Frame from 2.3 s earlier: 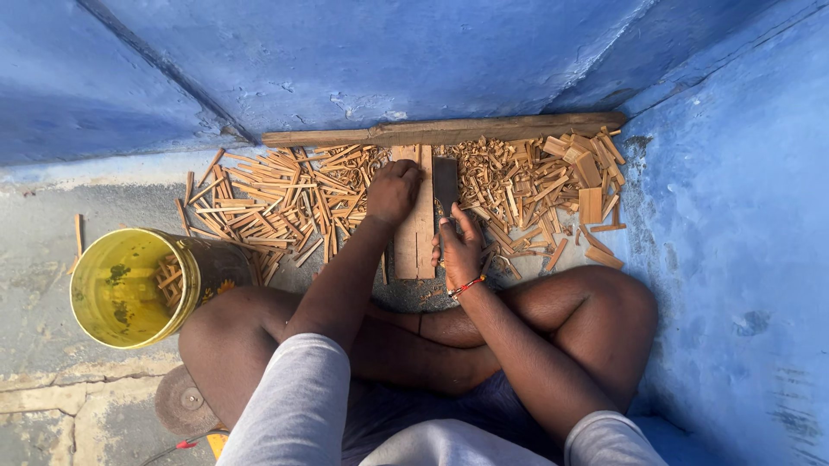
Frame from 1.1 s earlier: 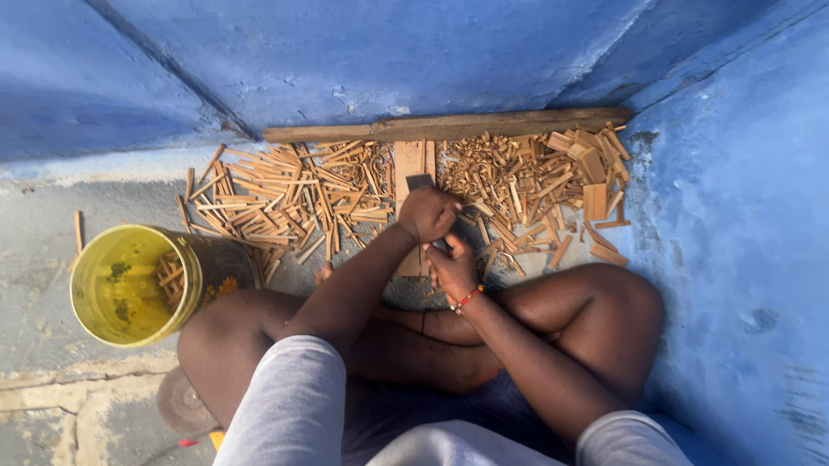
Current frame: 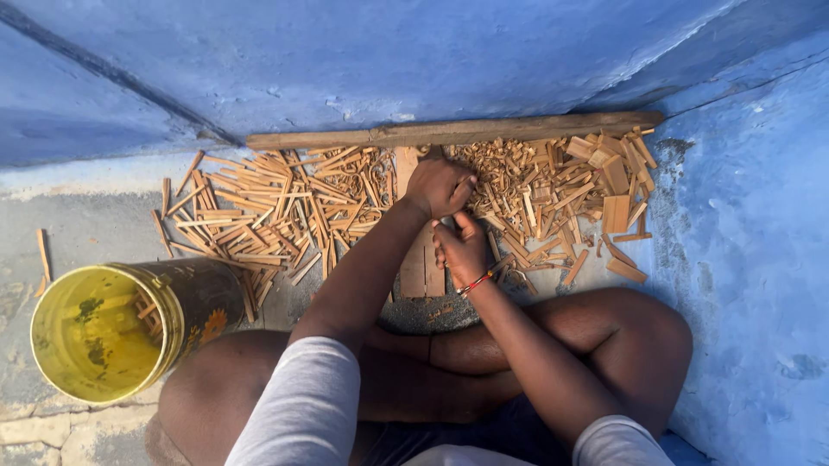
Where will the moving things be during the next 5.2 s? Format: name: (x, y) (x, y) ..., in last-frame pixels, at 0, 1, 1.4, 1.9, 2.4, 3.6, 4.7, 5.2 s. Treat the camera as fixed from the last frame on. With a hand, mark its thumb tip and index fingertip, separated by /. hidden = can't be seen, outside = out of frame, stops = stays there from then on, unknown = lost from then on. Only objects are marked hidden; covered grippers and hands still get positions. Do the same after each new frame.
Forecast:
wide flat chisel: (442, 192) (442, 223) (475, 208) (469, 206) (475, 205) (456, 212) (450, 213) (431, 219)
left hand: (473, 182)/(460, 190) (472, 214)/(471, 212) (428, 182)/(424, 172) (417, 178)/(417, 179) (424, 181)/(420, 183) (426, 174)/(423, 173) (438, 191)/(452, 179) (463, 218)/(470, 208)
right hand: (434, 223)/(437, 224) (432, 255)/(437, 246) (461, 233)/(479, 207) (457, 232)/(473, 203) (461, 231)/(479, 203) (445, 238)/(461, 209) (438, 241)/(453, 213) (425, 256)/(429, 250)

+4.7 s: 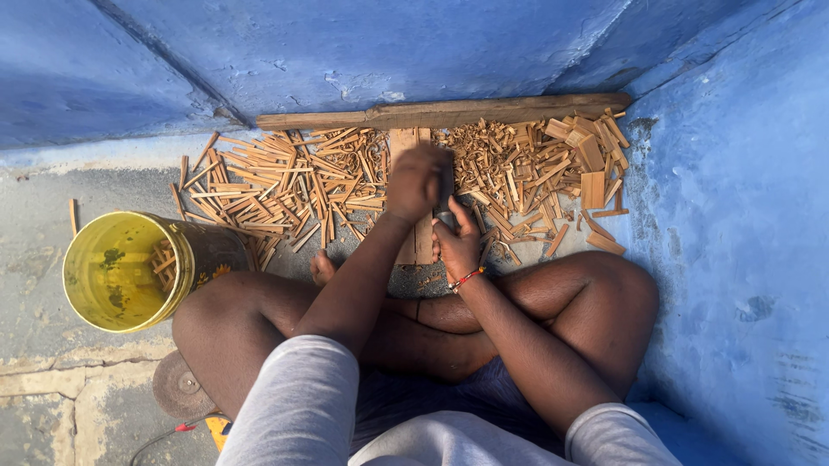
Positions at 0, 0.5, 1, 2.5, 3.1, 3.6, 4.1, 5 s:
wide flat chisel: (444, 197) (426, 201) (421, 181) (434, 184) (427, 187) (421, 187) (424, 173) (476, 179)
small thin wooden stick: hidden (412, 141) (412, 141) (412, 141) (412, 141) (412, 141) (420, 145) (432, 151)
left hand: (431, 171)/(444, 160) (456, 198)/(463, 190) (447, 172)/(454, 166) (403, 154)/(405, 152) (445, 194)/(447, 192) (446, 184)/(450, 185) (448, 173)/(451, 170) (419, 151)/(420, 148)
right hand: (434, 223)/(448, 198) (421, 238)/(425, 232) (417, 214)/(418, 209) (421, 209)/(436, 185) (413, 229)/(419, 219) (417, 224)/(421, 220) (417, 213)/(420, 207) (468, 200)/(479, 178)

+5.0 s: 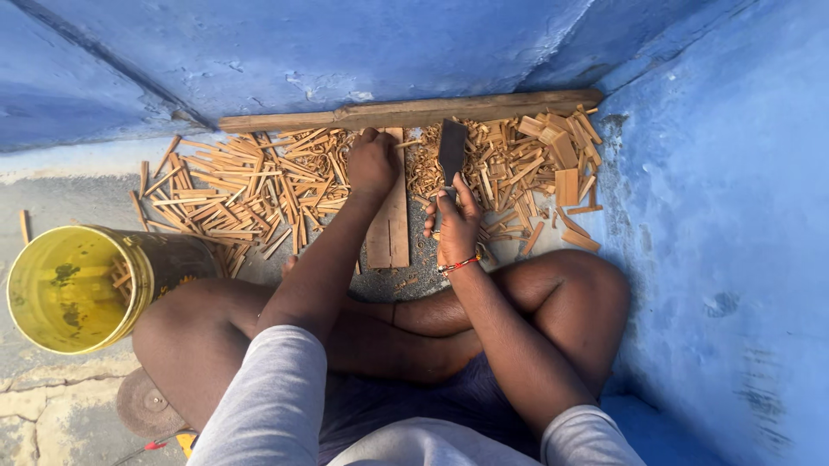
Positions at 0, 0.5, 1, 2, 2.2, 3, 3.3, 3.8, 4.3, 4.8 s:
wide flat chisel: (449, 173) (436, 177) (429, 184) (403, 197) (402, 191) (406, 174) (400, 192) (385, 180) (400, 178) (450, 179)
small thin wooden stick: (407, 144) (401, 144) (395, 144) (384, 138) (384, 138) hidden hidden hidden hidden hidden
left hand: (393, 144)/(394, 141) (385, 160)/(391, 151) (398, 167)/(395, 151) (436, 198)/(427, 204) (434, 186)/(424, 195) (432, 172)/(421, 183) (432, 192)/(421, 200) (418, 172)/(407, 183) (369, 132)/(374, 134) (409, 155)/(406, 143)
right hand: (441, 194)/(453, 172) (428, 198)/(441, 176) (423, 205)/(434, 180) (399, 231)/(404, 230) (399, 226)/(403, 225) (401, 212)/(405, 207) (394, 230)/(400, 225) (382, 219)/(386, 216) (388, 209)/(404, 182) (433, 205)/(454, 178)

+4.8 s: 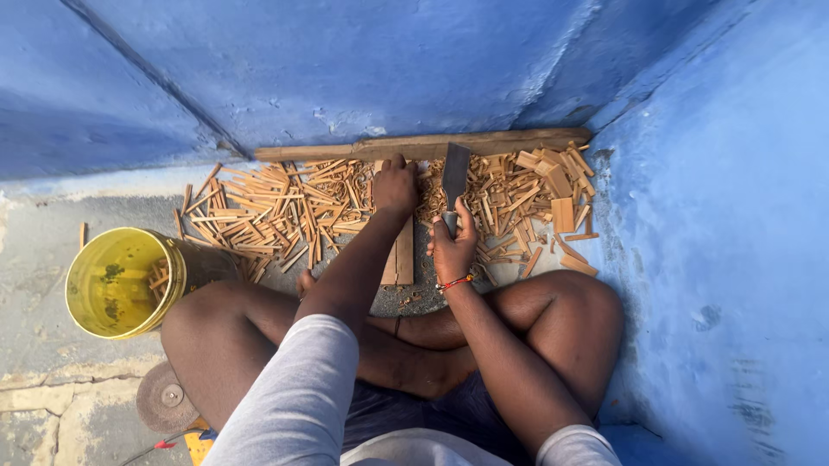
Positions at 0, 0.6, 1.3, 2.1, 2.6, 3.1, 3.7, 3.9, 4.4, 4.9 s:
wide flat chisel: (452, 197) (418, 191) (413, 203) (436, 200) (432, 203) (431, 212) (413, 219) (411, 213) (407, 195) (404, 215)
small thin wooden stick: hidden (403, 170) (401, 192) (403, 188) (405, 186) (405, 172) (395, 165) stops
left hand: (415, 179)/(413, 169) (405, 180)/(404, 151) (391, 176)/(397, 173) (397, 218)/(394, 212) (401, 205)/(404, 194) (404, 192)/(404, 170) (440, 218)/(434, 223) (438, 210)/(433, 219) (432, 194)/(432, 197) (434, 212)/(430, 217)
right hand: (437, 220)/(456, 197) (407, 220)/(419, 196) (405, 231)/(414, 208) (426, 226)/(441, 205) (420, 225)/(434, 205) (421, 234)/(434, 212) (411, 250)/(414, 248) (408, 246)/(411, 244) (404, 230)/(408, 226) (403, 250)/(408, 250)

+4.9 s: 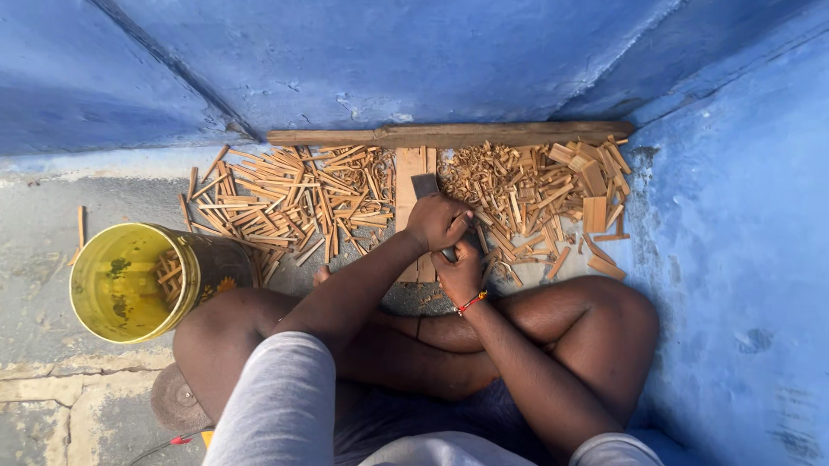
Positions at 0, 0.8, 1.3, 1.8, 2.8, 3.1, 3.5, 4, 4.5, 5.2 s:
wide flat chisel: (435, 215) (435, 201) (436, 199) (442, 206) (446, 191) (457, 181) (479, 183) (491, 173) hidden hidden
small thin wooden stick: (424, 159) (424, 159) (424, 159) (424, 159) (416, 155) (406, 181) (400, 192) (425, 207) (481, 250) (635, 367)
left hand: (470, 216)/(464, 219) (466, 198)/(460, 208) (464, 196)/(460, 201) (465, 195)/(462, 202) (415, 162)/(421, 142) (406, 188)/(413, 170) (397, 193)/(409, 191) (442, 213)/(440, 217) (582, 336)/(612, 328) (626, 358)/(627, 348)
right hand: (432, 252)/(437, 252) (433, 237)/(436, 233) (431, 235)/(435, 233) (433, 245)/(438, 234) (441, 221)/(452, 193) (450, 211)/(463, 183) (466, 210)/(486, 183) (474, 196)/(495, 170) (481, 187)/(481, 171) (461, 177)/(460, 166)

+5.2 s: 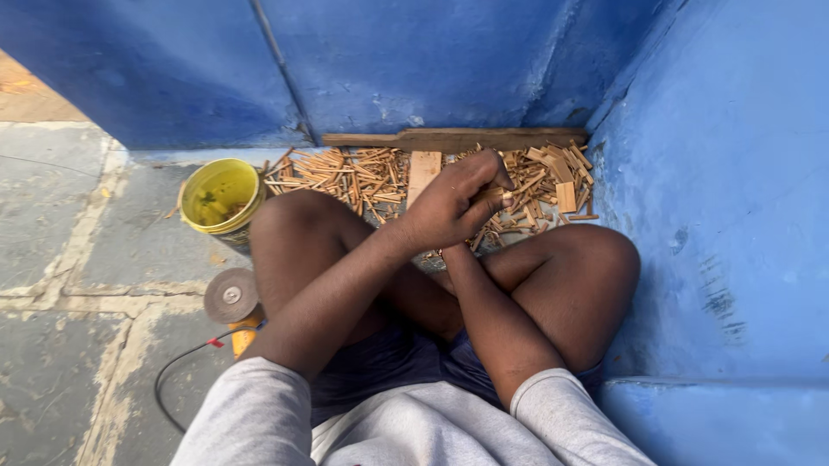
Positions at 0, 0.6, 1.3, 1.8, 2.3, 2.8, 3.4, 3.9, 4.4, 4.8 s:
wide flat chisel: hidden (530, 161) (457, 221) (451, 226) (458, 233) (460, 230) (446, 232) (446, 233) (455, 216) (445, 205)
small thin wooden stick: (505, 198) (460, 196) (435, 195) (436, 202) (447, 204) (450, 202) (436, 195) (435, 195) (426, 199) hidden
left hand: (503, 198)/(500, 187) (463, 235)/(465, 244) (427, 182)/(440, 187) (434, 182)/(448, 185) (440, 197)/(449, 192) (444, 200)/(452, 194) (428, 184)/(439, 186) (424, 181)/(435, 185) (422, 191)/(428, 186) (313, 138)/(310, 122)
right hand: (445, 191)/(446, 187) (517, 187)/(533, 166) (457, 235)/(460, 225) (451, 233)/(449, 228) (455, 236)/(456, 233) (460, 232)/(459, 228) (441, 247)/(447, 231) (441, 246)/(449, 232) (454, 232)/(461, 217) (445, 224)/(449, 206)

